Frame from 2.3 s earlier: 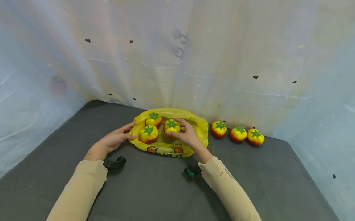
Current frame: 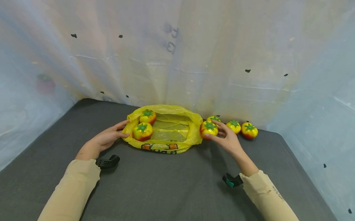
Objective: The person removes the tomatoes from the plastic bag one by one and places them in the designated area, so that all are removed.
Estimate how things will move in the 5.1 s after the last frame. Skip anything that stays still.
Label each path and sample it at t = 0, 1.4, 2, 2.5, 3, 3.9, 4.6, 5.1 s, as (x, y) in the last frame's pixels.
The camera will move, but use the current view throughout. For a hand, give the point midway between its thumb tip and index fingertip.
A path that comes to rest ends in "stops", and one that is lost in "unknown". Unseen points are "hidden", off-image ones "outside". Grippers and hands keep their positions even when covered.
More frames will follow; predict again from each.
yellow-red tomato: (209, 130) (214, 140) stops
right hand: (207, 127) (215, 136) (217, 128) (204, 123) (192, 122) (168, 124) (158, 126) (150, 127)

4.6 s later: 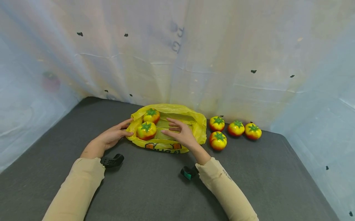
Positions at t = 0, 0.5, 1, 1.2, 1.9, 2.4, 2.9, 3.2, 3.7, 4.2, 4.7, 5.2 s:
yellow-red tomato: (146, 131) (146, 131) (146, 131) (146, 131) (148, 131) (154, 130) (163, 132) (168, 132) (176, 134) (185, 132) (191, 131) (199, 128)
right hand: (162, 125) (154, 127) (146, 128) (146, 128) (147, 129) (153, 129) (163, 131) (167, 131) (176, 132) (185, 131) (192, 130) (201, 127)

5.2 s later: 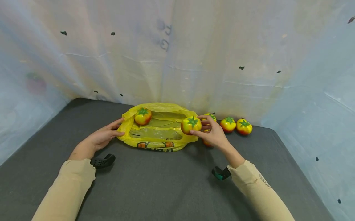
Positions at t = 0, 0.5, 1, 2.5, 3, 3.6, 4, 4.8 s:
yellow-red tomato: (191, 126) (199, 124) (209, 123) (230, 130) (230, 137) stops
right hand: (192, 125) (201, 122) (211, 122) (232, 129) (232, 135) (232, 137) (235, 135) (237, 126)

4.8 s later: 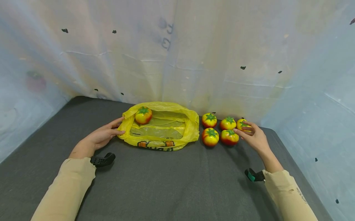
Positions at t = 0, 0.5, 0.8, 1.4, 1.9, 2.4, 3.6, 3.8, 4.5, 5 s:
right hand: (238, 126) (231, 121) (223, 120) (207, 117) (196, 114) (180, 112) (156, 112) (153, 113) (142, 115) (139, 113)

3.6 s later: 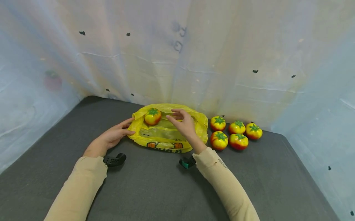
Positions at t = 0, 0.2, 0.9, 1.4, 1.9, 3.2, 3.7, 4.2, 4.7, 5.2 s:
yellow-red tomato: (153, 117) (153, 117) (152, 116) (153, 116) (153, 116) (154, 120) (158, 123) (163, 124) (170, 125) (177, 126)
right hand: (166, 114) (162, 114) (151, 116) (148, 114) (149, 112) (151, 117) (154, 121) (159, 122) (167, 123) (174, 124)

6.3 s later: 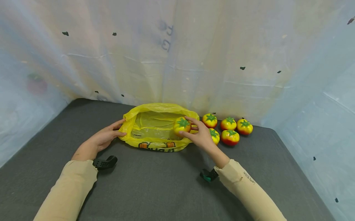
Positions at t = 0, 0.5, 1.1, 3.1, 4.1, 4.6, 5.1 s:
yellow-red tomato: (182, 126) (189, 126) (201, 123) (243, 127) (253, 137) (250, 141) (249, 142)
right hand: (180, 125) (187, 124) (199, 121) (243, 124) (253, 133) (251, 138) (249, 139)

